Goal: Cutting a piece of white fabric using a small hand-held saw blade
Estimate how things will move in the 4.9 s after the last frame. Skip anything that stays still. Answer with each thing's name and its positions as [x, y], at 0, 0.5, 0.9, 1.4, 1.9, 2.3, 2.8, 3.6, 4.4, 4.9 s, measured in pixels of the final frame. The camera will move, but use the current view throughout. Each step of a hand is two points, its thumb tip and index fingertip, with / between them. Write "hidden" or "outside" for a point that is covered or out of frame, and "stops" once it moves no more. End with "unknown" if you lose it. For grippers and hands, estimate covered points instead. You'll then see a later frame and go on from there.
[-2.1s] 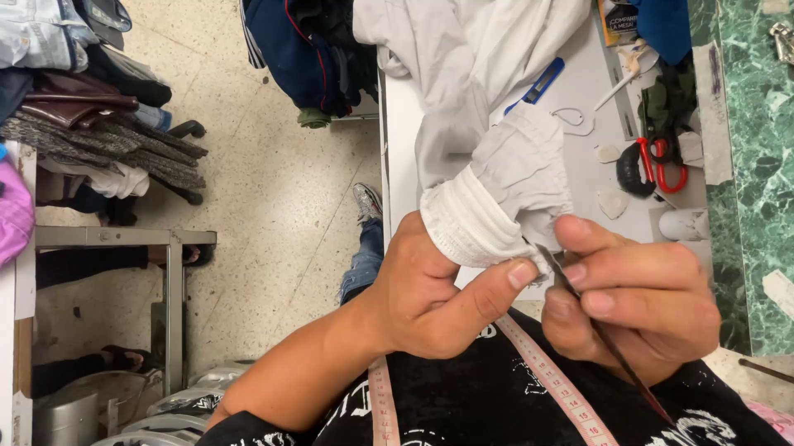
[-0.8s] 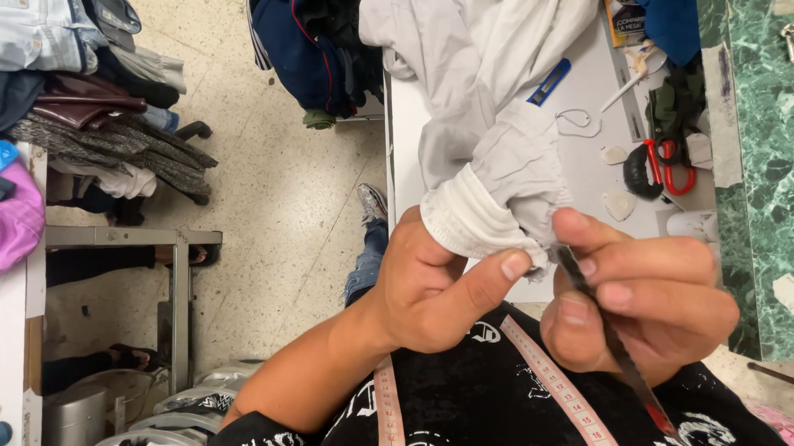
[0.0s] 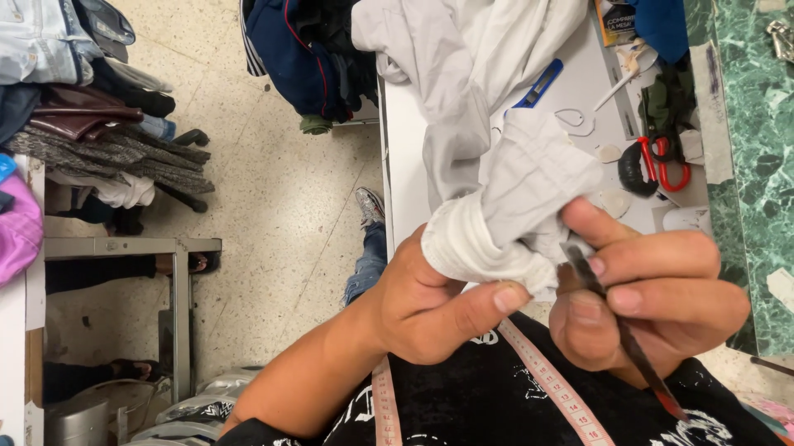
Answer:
white garment with elastic cuff: [462, 126] [480, 110] [480, 110] [479, 112] [473, 118] [478, 115] [484, 105] [490, 88] [495, 61] outside
small saw blade with red end: [623, 332] [613, 241] [623, 232] [587, 317] [592, 293] [610, 302] [601, 303] [633, 239] [628, 297] [564, 277]
left hand: [510, 294]/[539, 259] [483, 226]/[492, 241] [477, 225]/[480, 242] [497, 225]/[510, 217] [519, 238]/[528, 244] [513, 255]/[512, 271] [505, 259]/[507, 273] [497, 237]/[494, 240] [476, 209]/[479, 206] [484, 181]/[472, 205]
right hand: [601, 305]/[632, 292] [522, 224]/[549, 193] [505, 196]/[565, 191] [558, 286]/[588, 265] [551, 258]/[589, 255] [587, 276]/[615, 271] [564, 273]/[593, 265] [588, 209]/[575, 174] [564, 226]/[560, 244] [535, 263]/[500, 229]

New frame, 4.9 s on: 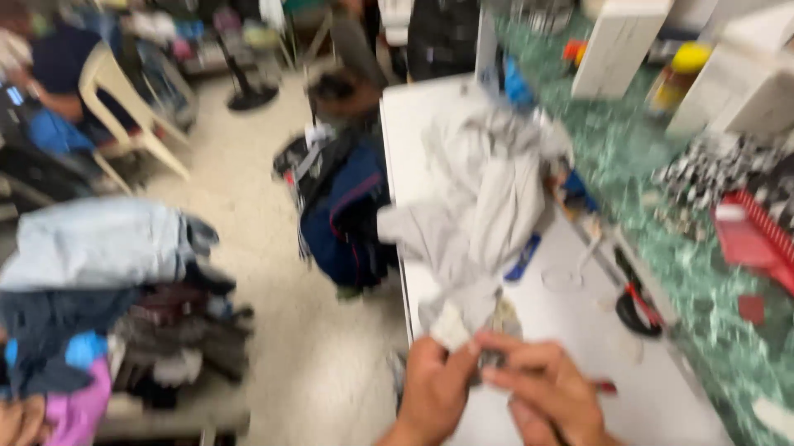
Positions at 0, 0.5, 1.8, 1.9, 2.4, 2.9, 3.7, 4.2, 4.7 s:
white garment with elastic cuff: [471, 229] [450, 289] [452, 283] [451, 284] [458, 282] [463, 294] [461, 312] [448, 307] [439, 311]
small saw blade with red end: [542, 415] outside [585, 436] [584, 440] [627, 421] [549, 408] [552, 391] outside outside
left hand: [477, 344]/[474, 364] [499, 377]/[504, 392] [495, 385]/[505, 397] [494, 385]/[504, 397] [473, 393]/[491, 362] [451, 396]/[433, 381] [481, 424]/[479, 430] [461, 384]/[459, 390] [464, 397]/[444, 414]
right hand: [519, 405]/[488, 380] [548, 408]/[577, 408] [549, 400]/[579, 403] [540, 400]/[570, 402] [635, 407]/[612, 377] [495, 390]/[508, 381] [515, 365]/[518, 356] outside [507, 425]/[533, 417]

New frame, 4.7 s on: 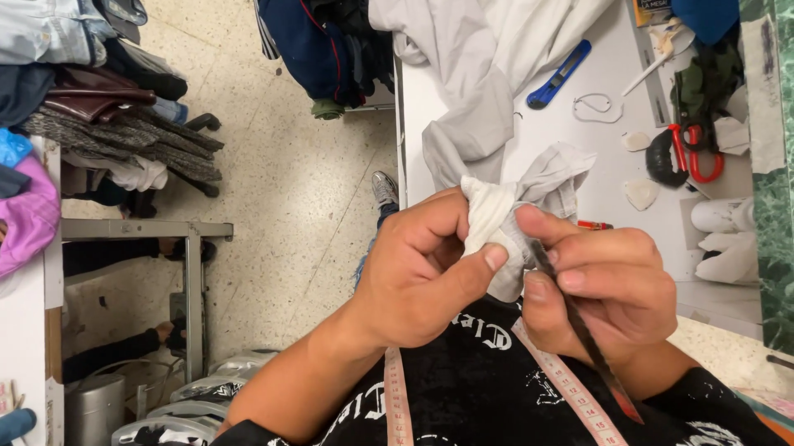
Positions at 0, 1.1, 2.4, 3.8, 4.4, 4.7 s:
white garment with elastic cuff: [478, 118] [482, 119] [484, 79] [457, 103] stops
small saw blade with red end: [583, 332] [620, 338] [623, 260] [594, 320] [568, 343] [565, 311]
left hand: [501, 248]/[463, 265] [513, 276]/[484, 282] [491, 227]/[470, 228] [489, 218]/[474, 236] [488, 205]/[452, 231] [481, 204]/[451, 231]
right hand: [540, 279]/[582, 276] [591, 305]/[630, 311] [513, 209]/[557, 215] [562, 269]/[606, 257] [548, 305]/[552, 282] [528, 260]/[566, 258]

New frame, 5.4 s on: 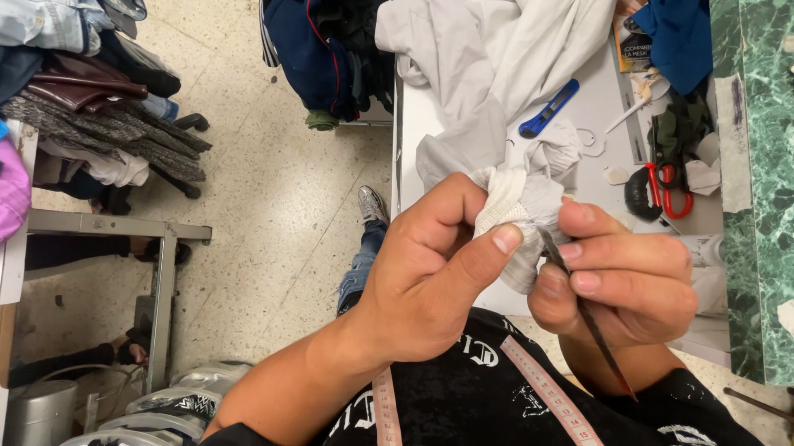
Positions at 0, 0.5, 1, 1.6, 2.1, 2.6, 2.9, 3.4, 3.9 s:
white garment with elastic cuff: [478, 128] [481, 125] [489, 124] [490, 121] [499, 123] [493, 131] [495, 132] [479, 144] [481, 138]
small saw blade with red end: [587, 315] [586, 314] [598, 321] [641, 313] [595, 271] [614, 397] [568, 338] [581, 321] [582, 319]
left hand: [509, 232]/[480, 252] [506, 250]/[482, 261] [507, 245]/[485, 255] [490, 233]/[474, 246] [497, 231]/[493, 224] [476, 221]/[471, 221] [483, 222]/[475, 225] [512, 240]/[491, 254] [515, 246]/[496, 257]
right hand: [554, 278]/[593, 280] [563, 286]/[599, 291] [572, 289]/[606, 297] [637, 296]/[642, 276] [513, 219]/[546, 223] [565, 369]/[531, 347] [521, 271]/[524, 251] [547, 275]/[583, 278] [560, 281]/[585, 287]

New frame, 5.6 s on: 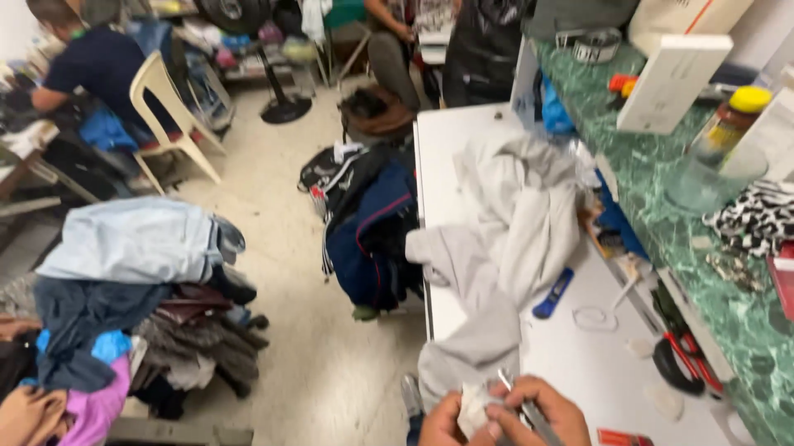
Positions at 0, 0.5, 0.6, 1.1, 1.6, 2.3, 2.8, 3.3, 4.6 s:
white garment with elastic cuff: [496, 266] [530, 239] [525, 242] [509, 275] [492, 300] [475, 306] [472, 307] [464, 309] [458, 309]
small saw blade with red end: [531, 411] [520, 374] [511, 372] [556, 396] [570, 376] [542, 371] [561, 409] outside [571, 443]
right hand: [493, 407]/[508, 411] [499, 385]/[514, 388] [499, 386]/[515, 389] [511, 364]/[522, 370] [486, 363]/[513, 359] [458, 366]/[480, 359] [489, 363]/[501, 354] [511, 420]/[524, 404] [553, 418]/[572, 418]

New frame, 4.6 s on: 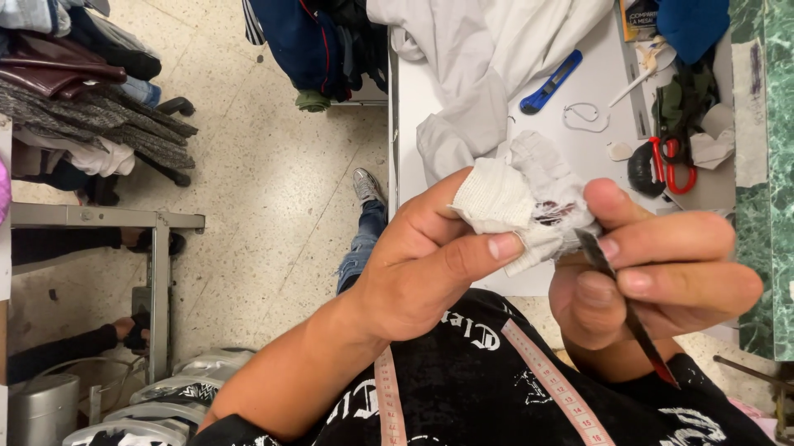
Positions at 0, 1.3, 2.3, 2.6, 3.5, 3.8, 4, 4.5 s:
small saw blade with red end: [627, 307] [612, 299] [641, 304] [634, 305] [562, 234] [593, 369] [553, 330] [555, 284]
left hand: [509, 245]/[524, 206] [495, 248]/[520, 197] [465, 288]/[512, 220] [460, 303]/[514, 248] [445, 221]/[454, 212] [455, 205]/[466, 195] [465, 215]/[487, 192] [477, 225]/[493, 190]
right hand: [613, 280]/[626, 273] [584, 267]/[615, 260] [591, 282]/[613, 275] [587, 281]/[608, 282] [483, 189]/[518, 202] [577, 362]/[519, 350] [515, 284]/[503, 261] [525, 251]/[555, 250]

